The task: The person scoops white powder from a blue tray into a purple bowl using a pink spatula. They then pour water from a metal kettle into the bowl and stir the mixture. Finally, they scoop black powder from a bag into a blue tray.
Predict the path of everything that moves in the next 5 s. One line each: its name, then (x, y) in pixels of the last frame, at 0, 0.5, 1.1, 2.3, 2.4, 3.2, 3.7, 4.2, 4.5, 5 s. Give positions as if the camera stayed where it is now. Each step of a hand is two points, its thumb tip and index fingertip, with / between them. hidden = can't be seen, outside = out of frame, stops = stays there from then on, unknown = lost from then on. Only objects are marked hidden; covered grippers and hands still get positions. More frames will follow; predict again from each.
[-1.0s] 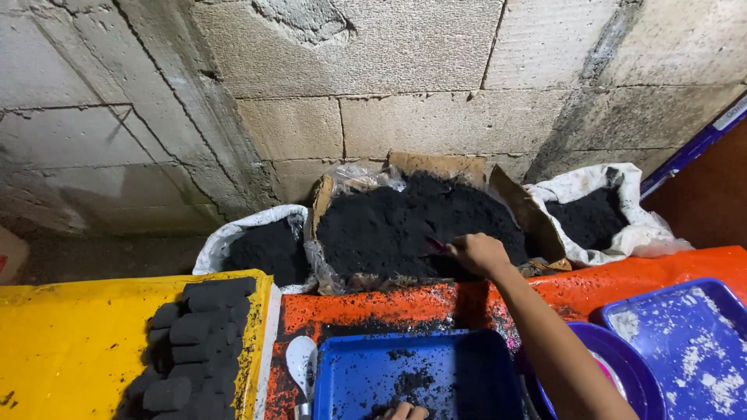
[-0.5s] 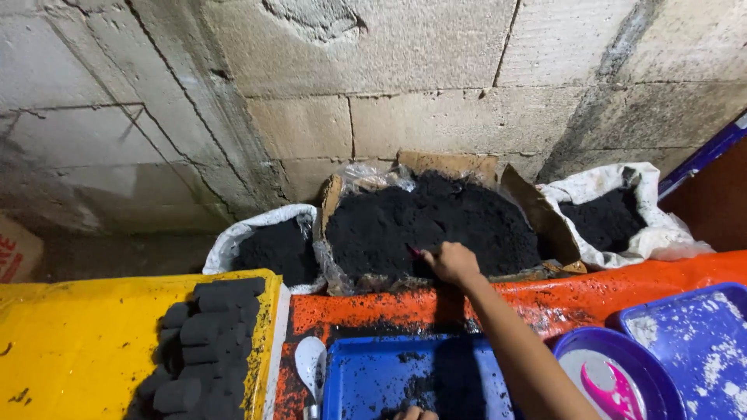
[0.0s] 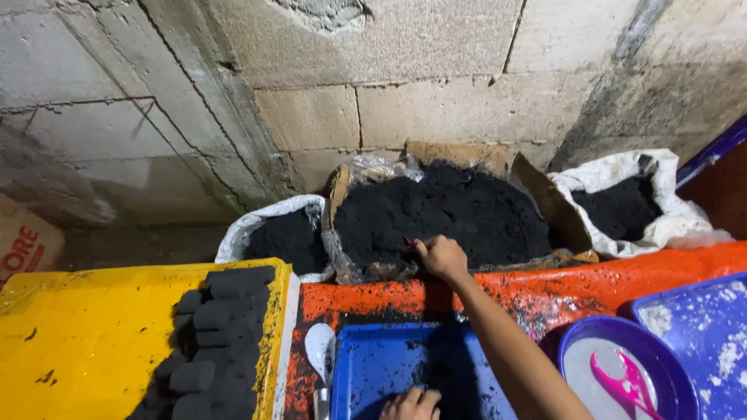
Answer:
dark pink powder-stained scoop: (410, 243) (458, 261) (485, 404) (467, 228) (464, 222) (410, 236) (419, 232) (486, 359) (491, 395) (504, 374)
left hand: (437, 416)/(438, 398) (435, 394)/outside (430, 416)/(417, 419) (435, 409)/(421, 405) (435, 413)/(421, 407) (436, 402)/(422, 401) (411, 391)/(401, 391) (392, 376)/(393, 362) (396, 386)/(396, 368) (422, 392)/(417, 377)
right hand: (416, 242)/(422, 258) (472, 263)/(501, 289) outside (478, 237)/(480, 239) (476, 231)/(477, 230) (414, 238)/(414, 245) (432, 236)/(434, 256) (514, 378)/(541, 409) outside outside/(534, 402)

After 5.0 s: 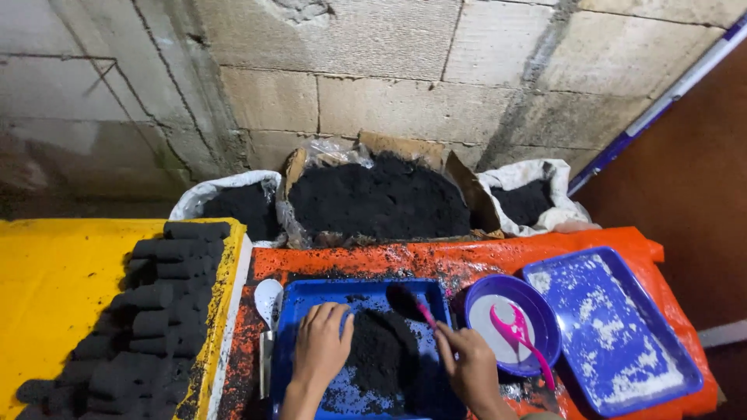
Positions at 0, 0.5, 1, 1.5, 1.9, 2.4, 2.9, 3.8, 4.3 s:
dark pink powder-stained scoop: (419, 310) (432, 258) (443, 261) (443, 261) (443, 261) (443, 261) (443, 261) (416, 221) (390, 215)
bright pink plastic ladle: (522, 336) (522, 336) (522, 336) (520, 334) (545, 339) (537, 340) (529, 343) (507, 317) (507, 317)
left hand: (352, 317)/(349, 309) (349, 322)/(348, 313) (346, 329)/(348, 314) (356, 328)/(349, 323) (353, 322)/(344, 319) (293, 332)/(273, 330) (307, 323)/(293, 313) (337, 327)/(330, 321) (339, 332)/(334, 325)
right hand: (437, 337)/(436, 323) (454, 262)/(460, 279) (467, 250)/(475, 234) (522, 349)/(541, 349) (560, 343)/(564, 351) (541, 355)/(550, 371) (545, 337)/(574, 350) (435, 231)/(430, 231) (394, 215)/(409, 224)

